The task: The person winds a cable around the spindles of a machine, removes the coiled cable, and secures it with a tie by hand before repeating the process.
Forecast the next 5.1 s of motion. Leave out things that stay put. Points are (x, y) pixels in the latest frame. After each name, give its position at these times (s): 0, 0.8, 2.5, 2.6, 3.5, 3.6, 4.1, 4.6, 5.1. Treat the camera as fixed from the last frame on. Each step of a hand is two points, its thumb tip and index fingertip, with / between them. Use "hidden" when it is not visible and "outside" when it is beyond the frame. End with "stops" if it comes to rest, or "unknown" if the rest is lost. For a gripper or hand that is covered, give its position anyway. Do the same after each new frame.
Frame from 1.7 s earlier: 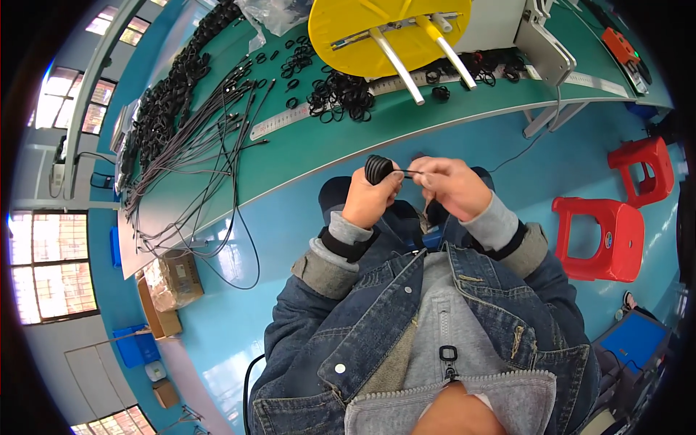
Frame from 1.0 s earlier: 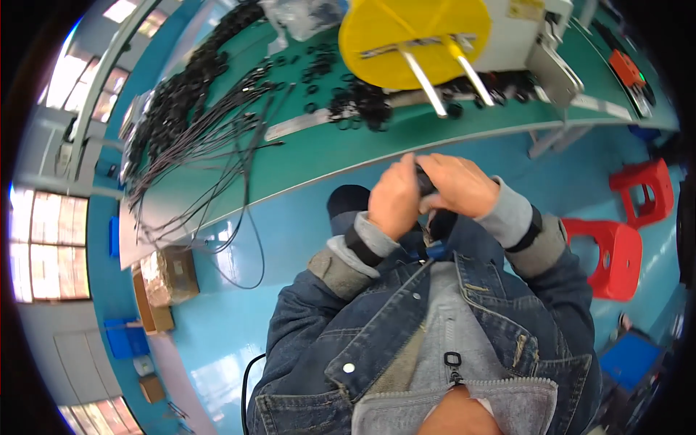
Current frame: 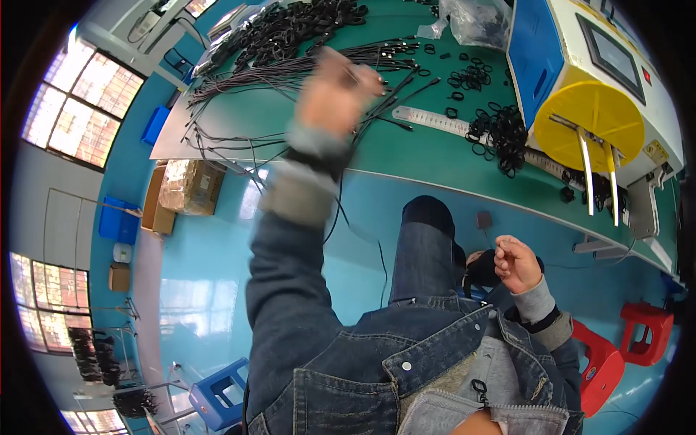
black cable: (335, 221) (335, 221) (92, 236) (106, 253) (447, 192) (469, 230) (565, 229) (578, 152) (578, 141)
left hand: (362, 71)/(366, 79) (284, 196)/(245, 195) unknown
right hand: (504, 238)/(501, 238) (396, 202)/(376, 174) (326, 179)/(315, 108) (269, 249)/(244, 160) (509, 221)/(510, 217) (501, 238)/(505, 236) (603, 264)/(614, 256) (600, 179)/(605, 176) (595, 182)/(597, 184)

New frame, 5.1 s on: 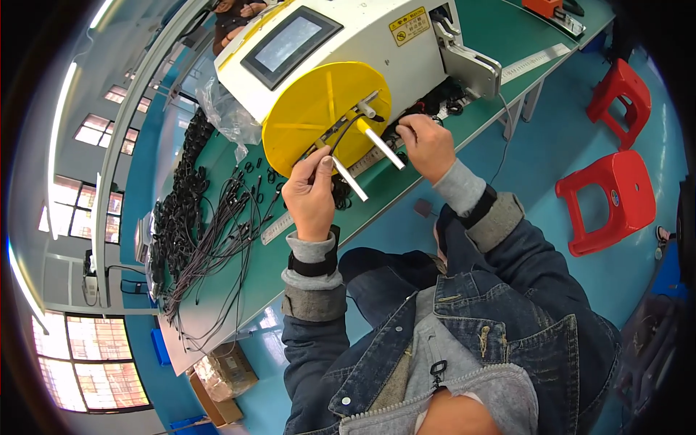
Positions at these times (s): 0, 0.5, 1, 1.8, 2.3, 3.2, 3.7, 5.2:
black cable: (340, 136) (332, 149) (355, 159) (364, 153) (368, 149) (433, 244) (433, 259) (395, 220)
left hand: (329, 157)/(328, 151) (323, 183)/(314, 169) (340, 194)/(331, 179) (355, 169)/(326, 136) (366, 168)/(339, 140) (437, 251)/(424, 226) (442, 277)/(443, 271) (414, 221)/(418, 217)
right hand: (400, 128)/(404, 124) (440, 185)/(442, 184) (438, 195)/(439, 194) (380, 155)/(381, 120) (370, 172)/(365, 119) (428, 240)/(432, 224) (427, 260)/(427, 249) (434, 158)/(436, 162)

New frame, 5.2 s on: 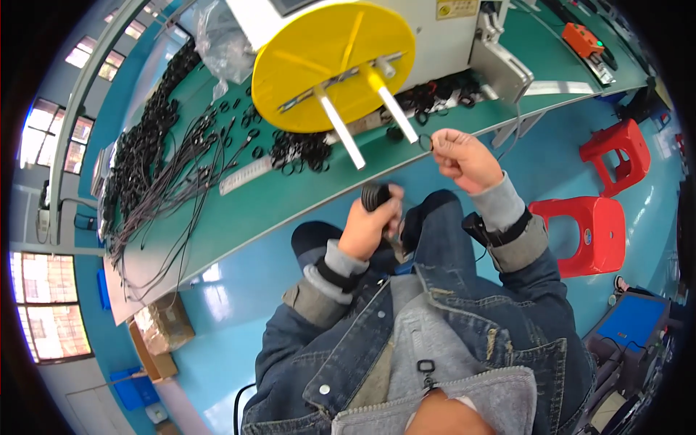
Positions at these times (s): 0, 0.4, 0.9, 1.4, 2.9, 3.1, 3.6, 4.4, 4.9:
black cable: (375, 197) (359, 196) (373, 212) (383, 223) (165, 179) (114, 167) hidden hidden hidden
black cable: hidden hidden hidden hidden hidden hidden (182, 204) (247, 320) (302, 239)
small black tie loop: (425, 142) (393, 207) (405, 232) (401, 243) hidden hidden hidden hidden hidden
left hand: (396, 202)/(401, 199) (377, 199)/(381, 197) (388, 219)/(386, 211) (393, 227)/(389, 216) (174, 171)/(186, 174) (119, 155)/(115, 168) (189, 215)/(189, 199) (107, 256)/(108, 243) (289, 251)/(294, 235)
right hand: (436, 141)/(437, 146) (399, 199)/(393, 205) (410, 228)/(399, 231) (411, 245)/(396, 238) (383, 221)/(382, 220) (380, 224)/(380, 224) (319, 215)/(307, 210) (304, 280)/(292, 269) (396, 209)/(382, 192)

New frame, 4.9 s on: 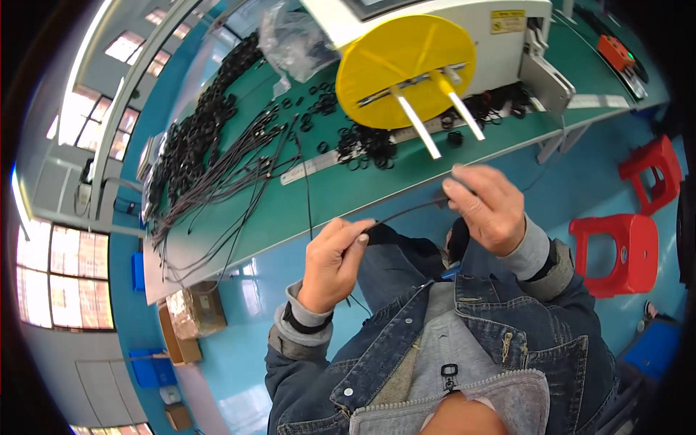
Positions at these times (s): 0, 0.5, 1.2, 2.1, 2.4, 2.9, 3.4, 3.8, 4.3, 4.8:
black cable: (375, 224) (408, 104) (394, 103) (438, 125) (442, 114) (440, 122) (446, 123) (460, 144) (457, 241) (452, 257)
left hand: (360, 235)/(367, 221) (394, 119)/(391, 111) (382, 120)/(388, 119) (413, 148)/(410, 129) (442, 142)/(434, 116) (422, 137)/(399, 88) (447, 138)/(434, 109) (458, 163)/(443, 151) (469, 262)/(472, 229) (464, 277)/(460, 275)
right hand: (460, 204)/(451, 186) (464, 106)/(465, 93) (504, 160)/(505, 156) (498, 190)/(497, 188) (485, 161)/(486, 157) (450, 128)/(464, 79) (436, 143)/(451, 106) (457, 150)/(466, 137) (454, 238)/(460, 226) (450, 252)/(448, 242)

